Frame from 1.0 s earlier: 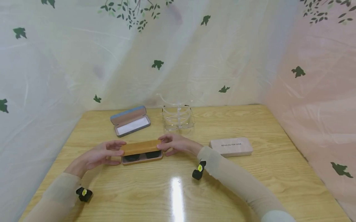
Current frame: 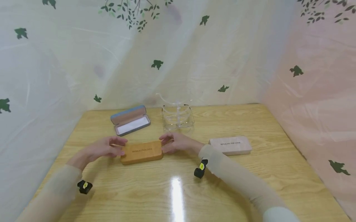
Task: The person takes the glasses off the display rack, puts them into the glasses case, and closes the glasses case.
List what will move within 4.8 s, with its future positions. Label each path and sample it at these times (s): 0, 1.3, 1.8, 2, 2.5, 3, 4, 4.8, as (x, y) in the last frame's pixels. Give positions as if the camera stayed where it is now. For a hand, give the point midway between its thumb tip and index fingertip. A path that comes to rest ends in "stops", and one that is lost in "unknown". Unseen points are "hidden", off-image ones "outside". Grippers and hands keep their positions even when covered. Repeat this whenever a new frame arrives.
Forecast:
thin metal-framed glasses: (178, 123) (178, 123) (178, 123) (178, 123) (178, 123) (179, 124) (179, 135) (179, 142)
left hand: (127, 147) (163, 115) (166, 121) (167, 122) (167, 124) (168, 126) (165, 131) (163, 141)
right hand: (162, 145) (196, 118) (194, 122) (194, 123) (193, 124) (193, 123) (196, 135) (196, 140)

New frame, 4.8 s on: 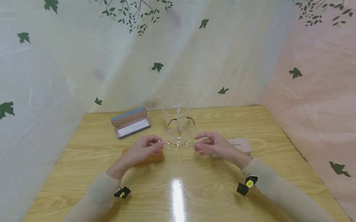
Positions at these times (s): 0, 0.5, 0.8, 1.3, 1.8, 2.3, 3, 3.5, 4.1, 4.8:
thin metal-framed glasses: (179, 144) (179, 144) (179, 144) (179, 144) (178, 145) (180, 145) (181, 144) (182, 143) (180, 143) (165, 133)
left hand: (164, 143) (166, 136) (167, 136) (168, 141) (169, 143) (171, 144) (172, 143) (170, 144) (168, 143) (153, 133)
right hand: (196, 142) (198, 143) (198, 143) (198, 143) (197, 139) (198, 135) (196, 142) (194, 142) (192, 140) (177, 130)

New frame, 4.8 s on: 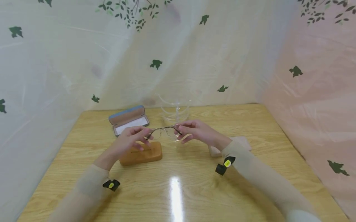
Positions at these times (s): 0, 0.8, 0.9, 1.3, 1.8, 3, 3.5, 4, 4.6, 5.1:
thin metal-framed glasses: (164, 131) (131, 121) (131, 121) (130, 122) (132, 124) (132, 124) stops
left hand: (151, 131) (118, 122) (117, 122) (117, 123) (120, 123) (117, 124) (116, 122) (111, 115) stops
right hand: (176, 128) (145, 116) (143, 115) (143, 116) (144, 118) (145, 119) (146, 116) (145, 109) (144, 107) (142, 107)

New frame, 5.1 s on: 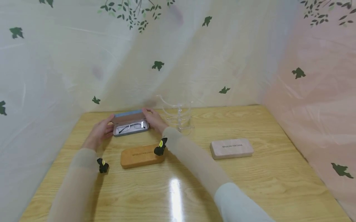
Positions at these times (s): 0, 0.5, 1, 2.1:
left hand: (113, 116) (114, 116) (116, 118) (116, 126)
right hand: (144, 108) (144, 110) (144, 113) (144, 122)

